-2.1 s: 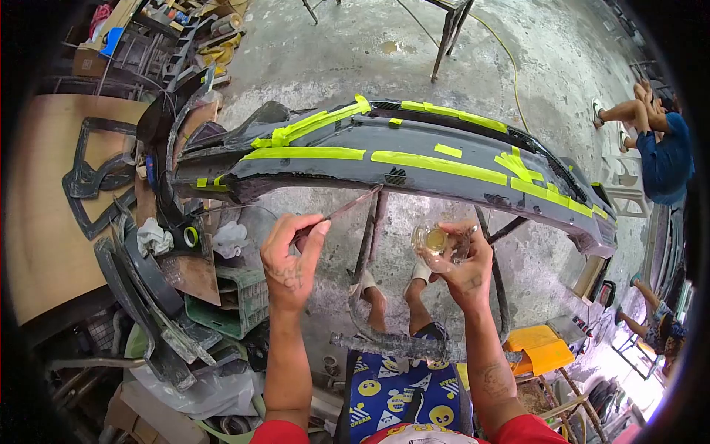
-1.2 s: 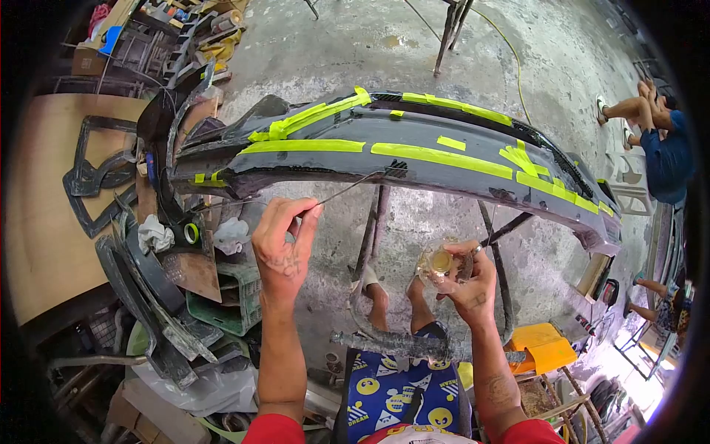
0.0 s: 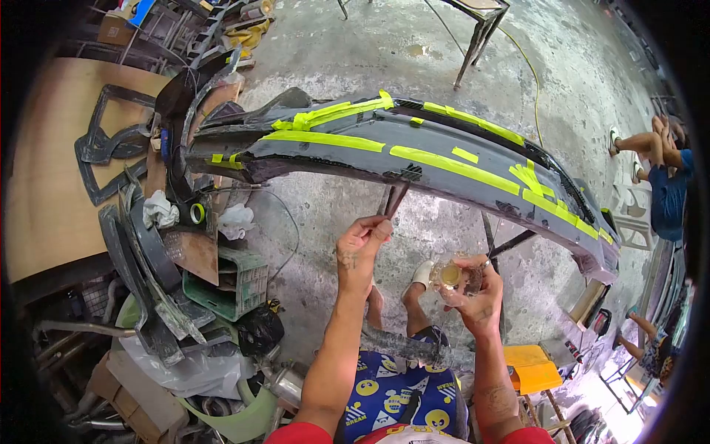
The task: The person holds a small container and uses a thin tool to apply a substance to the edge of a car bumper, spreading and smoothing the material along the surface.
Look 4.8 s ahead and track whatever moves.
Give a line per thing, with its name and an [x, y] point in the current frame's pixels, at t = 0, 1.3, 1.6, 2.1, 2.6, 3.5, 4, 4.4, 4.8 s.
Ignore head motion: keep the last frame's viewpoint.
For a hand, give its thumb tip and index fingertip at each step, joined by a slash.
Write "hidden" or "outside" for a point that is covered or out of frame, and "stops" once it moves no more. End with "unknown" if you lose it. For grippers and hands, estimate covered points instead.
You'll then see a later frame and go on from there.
thin flat metal applicator: [395, 204] [402, 217] [351, 188] [375, 207] [377, 199] [368, 190] [367, 190] [374, 211] [396, 270]
small clear plastic cup of resin: [449, 276] [449, 276] [443, 278] [439, 277] [436, 276] [436, 274] [441, 275] [440, 271] [440, 253]
left hand: [386, 223]/[384, 216] [393, 241]/[388, 233] [354, 212]/[351, 207] [374, 236]/[372, 227] [376, 226]/[374, 220] [366, 213]/[371, 211] [367, 213]/[373, 211] [372, 234]/[377, 232] [383, 253]/[387, 251]

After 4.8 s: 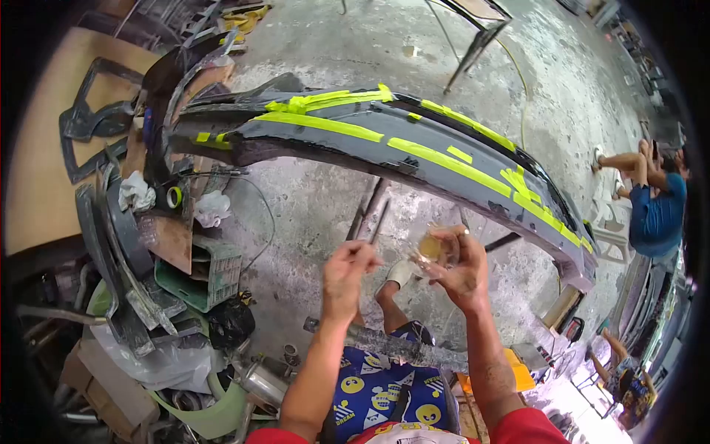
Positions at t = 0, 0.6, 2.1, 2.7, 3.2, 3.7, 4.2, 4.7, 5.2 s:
thin flat metal applicator: [384, 264] [375, 237] [347, 215] [340, 166] [344, 164] [334, 162] [324, 159] [318, 158] [317, 158]
small clear plastic cup of resin: [430, 249] [406, 235] [435, 247] [423, 263] [422, 265] [420, 264] [416, 263] [412, 261] [408, 262]
left hand: [371, 246]/[375, 244] [346, 243]/[349, 232] [321, 226]/[318, 216] [308, 175]/[305, 165] [311, 170]/[311, 160] [301, 168]/[302, 159] [290, 167]/[292, 157] [284, 164]/[285, 155] [283, 163]/[284, 155]
right hand: [424, 260]/[434, 237] [407, 245]/[418, 227] [427, 256]/[442, 233] [417, 275]/[427, 250] [418, 276]/[430, 253] [414, 276]/[427, 252] [411, 274]/[423, 253] [407, 274]/[418, 252] [401, 273]/[415, 251]

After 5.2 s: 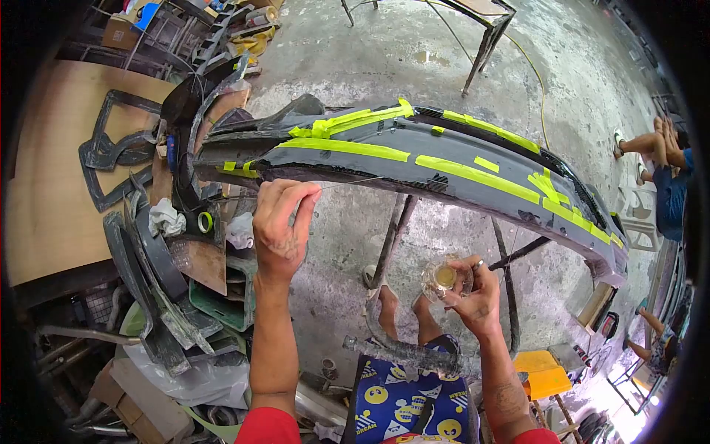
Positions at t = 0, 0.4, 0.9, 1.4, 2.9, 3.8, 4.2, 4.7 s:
thin flat metal applicator: [346, 184] [349, 182] [339, 178] [339, 178] [364, 211] [429, 227] [431, 216] [451, 219]
small clear plastic cup of resin: [443, 277] [437, 277] [427, 274] [417, 271] [445, 281] [496, 285] [499, 285] [503, 284]
left hand: [313, 192]/[313, 184] [316, 187]/[316, 179] [309, 184]/[309, 174] [307, 182]/[307, 173] [354, 234]/[351, 227] [424, 257]/[431, 248] [442, 239]/[453, 238] [458, 241]/[470, 245]
right hand: [437, 289]/[449, 266] [433, 289]/[446, 265] [425, 286]/[436, 262] [413, 283]/[426, 258] [443, 290]/[456, 264] [492, 297]/[501, 273] [494, 296]/[503, 274] [499, 295]/[507, 275]

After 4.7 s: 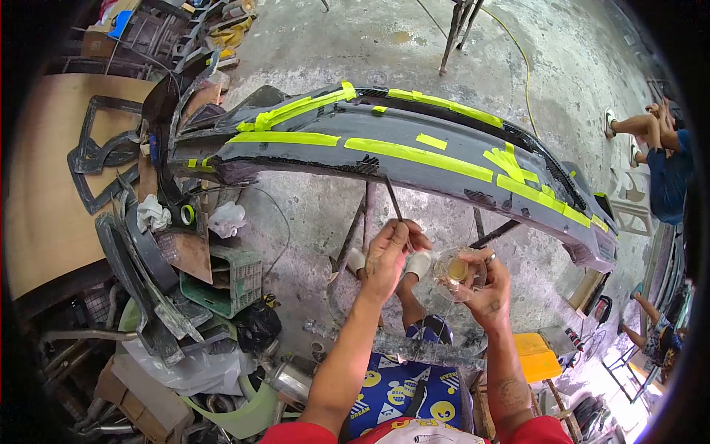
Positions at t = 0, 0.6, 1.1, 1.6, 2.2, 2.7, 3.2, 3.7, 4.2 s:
thin flat metal applicator: [394, 201] [404, 212] [382, 253] [400, 264] [394, 275] [401, 283] [378, 292] [370, 288] [317, 284]
small clear plastic cup of resin: [454, 270] [451, 268] [434, 248] [423, 257] [428, 257] [420, 268] [419, 270] [415, 264] [419, 254]
left hand: [400, 224]/[417, 227] [404, 236]/[418, 240] [348, 265]/[349, 252] [368, 263]/[372, 253] [350, 281]/[355, 265] [364, 288]/[373, 282] [332, 298]/[342, 291] [335, 293]/[339, 288] [286, 294]/[284, 289]
right hand: [449, 282]/[459, 259] [447, 282]/[458, 256] [432, 261]/[445, 236] [425, 266]/[438, 248] [421, 269]/[435, 249] [419, 279]/[434, 260] [421, 279]/[434, 260] [421, 270]/[434, 253] [424, 262]/[437, 239]

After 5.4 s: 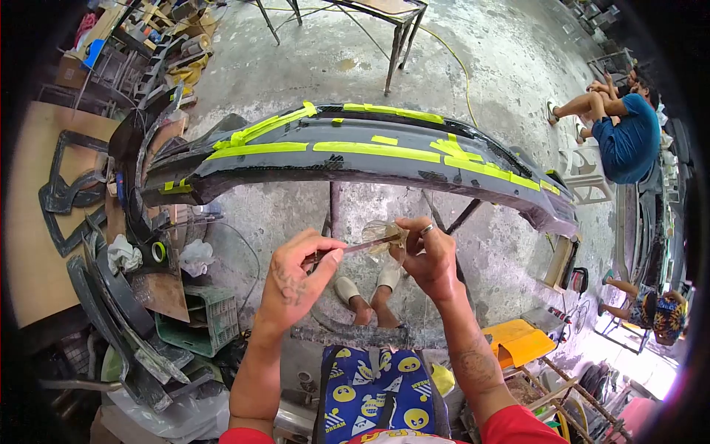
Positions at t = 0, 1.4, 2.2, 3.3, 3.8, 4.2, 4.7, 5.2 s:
thin flat metal applicator: [361, 246] [344, 186] [342, 188] [329, 187] [327, 188] [326, 189] [320, 190] [320, 193]
small clear plastic cup of resin: [385, 238] [413, 260] [414, 259] [409, 256] stops
left hand: [336, 254]/[341, 246] [325, 202]/[321, 198] [322, 206]/[317, 201] [308, 207]/[304, 201] [307, 207]/[306, 202] [308, 211]/[306, 206] [303, 212]/[302, 206] [308, 217]/[302, 211]
right hand: [393, 241]/[397, 220] [411, 267]/[421, 250] [411, 267]/[421, 250] [406, 264]/[417, 247] stops

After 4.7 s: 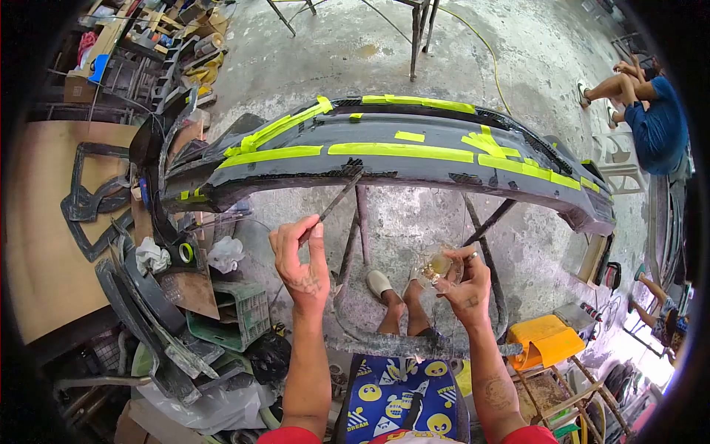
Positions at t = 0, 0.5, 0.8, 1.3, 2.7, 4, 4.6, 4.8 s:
thin flat metal applicator: [337, 200] [339, 202] [353, 205] [372, 200] [384, 203] [390, 200] [394, 190] [409, 196]
small clear plastic cup of resin: [435, 265] [436, 265] [438, 265] [442, 263] [454, 262] [469, 267] stops
left hand: [320, 225]/[317, 218] [325, 230]/[320, 222] [345, 231]/[343, 223] [362, 229]/[357, 222] [380, 229]/[374, 222] [392, 229]/[401, 226] [401, 217]/[408, 213] [411, 220]/[417, 218]
right hand: [431, 276]/[444, 256] [431, 276]/[446, 256] [436, 275]/[449, 255] [437, 274]/[452, 254] [447, 271]/[464, 252] [461, 276]/[477, 258] stops

